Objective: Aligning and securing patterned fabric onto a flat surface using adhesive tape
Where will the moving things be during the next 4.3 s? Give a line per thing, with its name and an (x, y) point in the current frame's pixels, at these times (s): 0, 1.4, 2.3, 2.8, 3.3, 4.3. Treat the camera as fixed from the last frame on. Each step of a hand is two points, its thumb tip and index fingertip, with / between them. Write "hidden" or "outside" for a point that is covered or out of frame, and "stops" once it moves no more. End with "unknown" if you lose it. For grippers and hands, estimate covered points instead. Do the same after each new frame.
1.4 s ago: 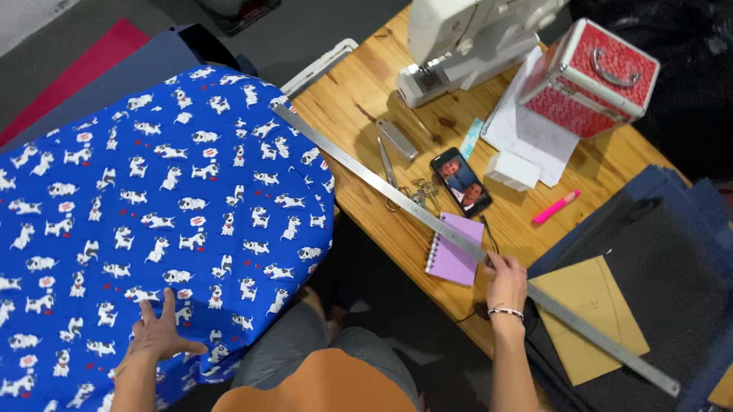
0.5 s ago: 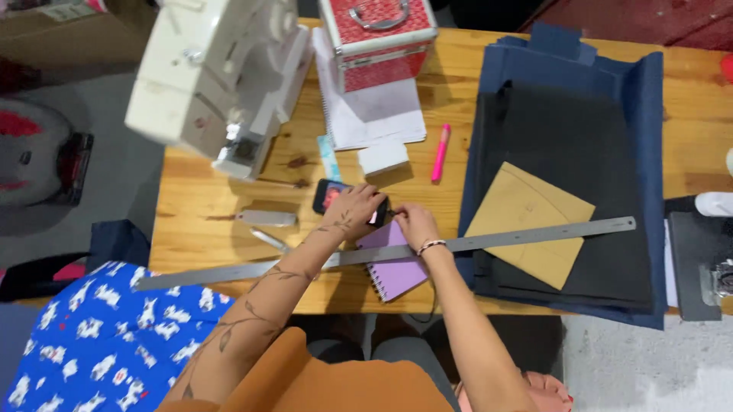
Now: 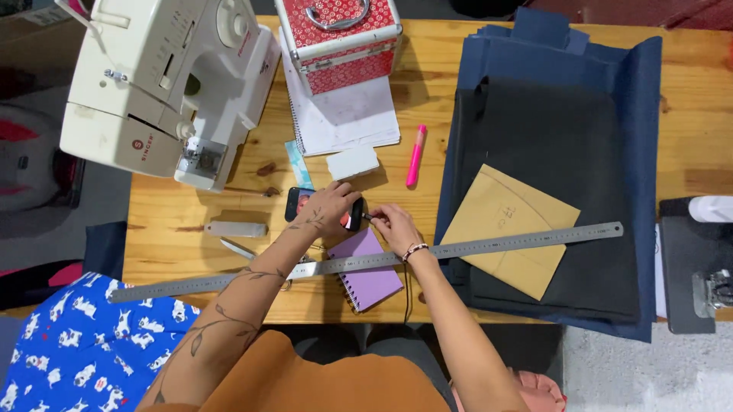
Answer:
long steel ruler: (369, 262) (369, 262) (365, 265) (359, 270) stops
purple spiral notebook: (365, 272) (365, 272) (365, 272) (365, 272) (379, 235) (397, 210)
left hand: (343, 233)/(357, 198) (358, 224)/(369, 199) (329, 259)/(324, 263) (330, 257)/(326, 258) (353, 230)/(347, 228) (348, 224)/(357, 183)
right hand: (372, 220)/(371, 214) (365, 225)/(366, 216) (409, 270)/(406, 248) (393, 260)/(392, 246) (381, 233)/(388, 213) (402, 202)/(418, 195)

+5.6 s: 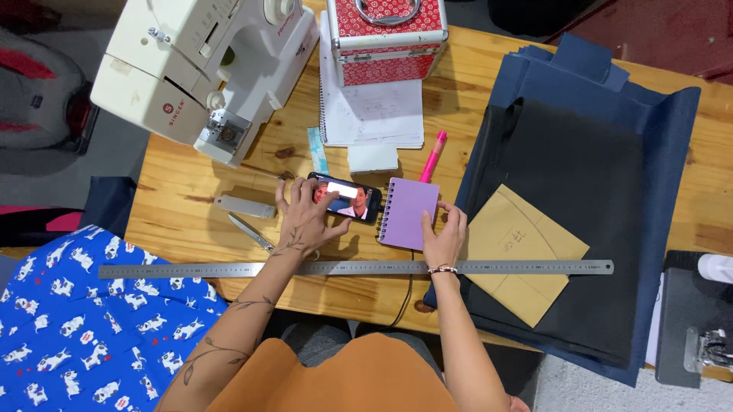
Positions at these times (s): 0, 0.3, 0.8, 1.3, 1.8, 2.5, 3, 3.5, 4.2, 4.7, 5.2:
long steel ruler: (357, 268) (357, 268) (357, 268) (357, 268) (350, 270) (350, 294) (344, 292) (329, 299) outside stops
oval blue dog-print fabric: (92, 323) (92, 323) (92, 323) (92, 323) (92, 323) outside outside outside outside outside outside
left hand: (350, 219)/(334, 196) (350, 222)/(334, 197) (352, 224)/(338, 197) (345, 221)/(328, 180) (263, 315)/(217, 301) outside outside outside outside outside outside
right hand: (425, 214)/(439, 204) (426, 214)/(439, 205) (426, 214)/(440, 206) (427, 216)/(440, 207) (282, 276)/(279, 275) (322, 271)/(321, 253) (355, 267)/(345, 254) (346, 255)/(338, 243) (258, 310)/(252, 305) (225, 357)/(217, 339) (219, 335)/(219, 307)

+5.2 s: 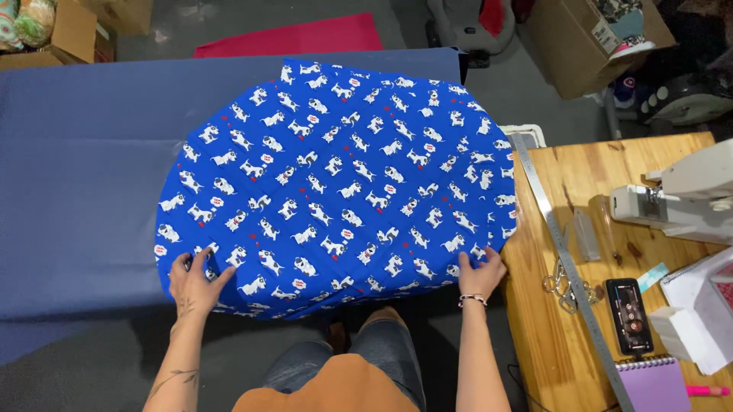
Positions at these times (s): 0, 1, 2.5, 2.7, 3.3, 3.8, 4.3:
oval blue dog-print fabric: (338, 192) (334, 183) (309, 193) (317, 196) (305, 197) (384, 185) (419, 110)
left hand: (232, 268)/(207, 249) (215, 251)/(178, 238) (141, 197)/(150, 186) (145, 191)/(144, 200) (104, 191)/(104, 197) (296, 239)/(297, 137) (302, 54)/(344, 41)
right hand: (460, 255)/(486, 249) (468, 269)/(473, 270) (526, 302)/(470, 273) (482, 240)/(467, 245) (481, 215)/(487, 218) (550, 93)/(538, 85) (661, 199)/(662, 197)

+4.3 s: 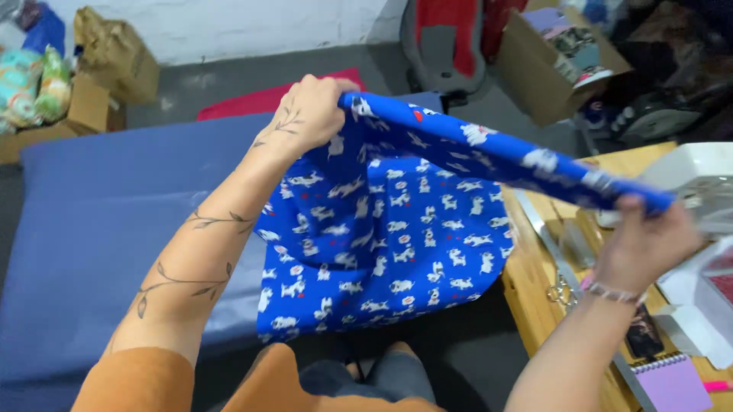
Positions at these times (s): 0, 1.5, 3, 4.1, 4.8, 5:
oval blue dog-print fabric: (424, 143) outside hidden hidden hidden hidden
rectangular blue dog-print fabric: (395, 246) (395, 246) (379, 204) (362, 197) (341, 197) (342, 196)
large slate-blue sheet: (114, 217) (114, 217) (114, 217) (194, 178) (179, 190) (182, 185)
left hand: (326, 108)/(357, 95) (712, 335)/(729, 350) (300, 260)/(283, 226) (295, 234)/(246, 216) (287, 226)/(236, 214) (286, 222)/(236, 209)
right hand: (633, 194)/(635, 194) outside (457, 227)/(469, 212) (457, 273)/(453, 255) (457, 254)/(469, 246) (459, 269)/(474, 254)

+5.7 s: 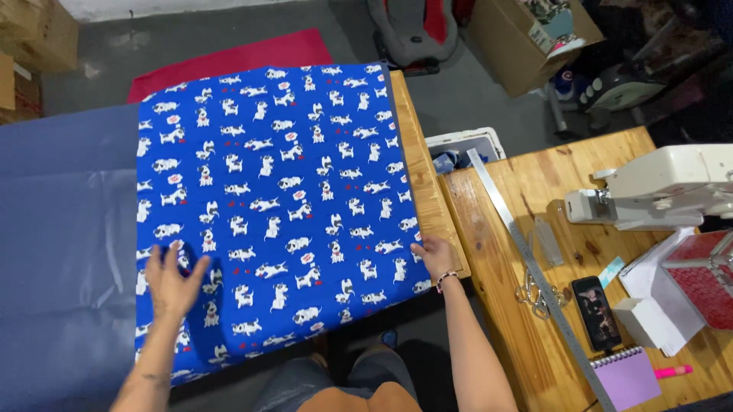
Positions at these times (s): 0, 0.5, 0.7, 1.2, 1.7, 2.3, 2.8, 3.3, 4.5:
rectangular blue dog-print fabric: (275, 206) (269, 214) (276, 222) (280, 239) (275, 245) (273, 251) (296, 244) (285, 226) (287, 209)
large slate-blue sheet: (69, 240) (119, 247) (137, 258) (111, 268) (58, 283) (59, 282) (39, 276) (55, 272) (72, 246)
left hand: (206, 260)/(176, 243) (300, 349)/(301, 345) (318, 357)/(315, 352) (282, 373)/(289, 383) (216, 397)/(208, 406) (208, 391)/(209, 395) (161, 341)/(140, 360) (223, 332)/(206, 355) (180, 328)/(172, 351)
right hand: (411, 245)/(420, 237) (404, 263)/(405, 251) (406, 301)/(413, 293) (410, 322)/(407, 313) (403, 334)/(400, 322) (403, 339)/(399, 331) (421, 285)/(426, 283) (414, 301)/(421, 294) (427, 268)/(448, 285)

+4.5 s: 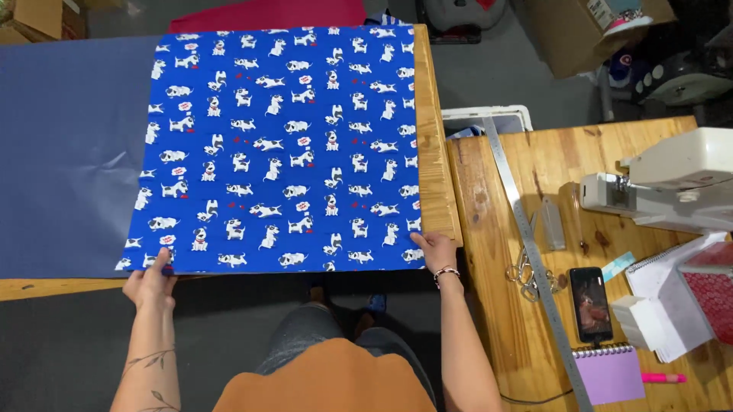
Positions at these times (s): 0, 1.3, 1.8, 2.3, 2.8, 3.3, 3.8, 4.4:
rectangular blue dog-print fabric: (278, 151) (285, 149) (299, 150) (295, 151) (291, 149) (274, 145) stops
large slate-blue sheet: (71, 154) (46, 154) (16, 164) (7, 163) (14, 170) (84, 162) (89, 154) (89, 147)
left hand: (166, 249)/(157, 268) (148, 256)/(132, 257) (142, 257)/(141, 254) (137, 260)/(139, 256) (141, 263)/(140, 258) stops
right hand: (412, 232)/(430, 252) (420, 251)/(425, 251) (426, 249)/(434, 249) (426, 248)/(434, 247) (425, 252)/(433, 248) (419, 252)/(425, 250) (419, 260)/(422, 254) (419, 259)/(423, 256)

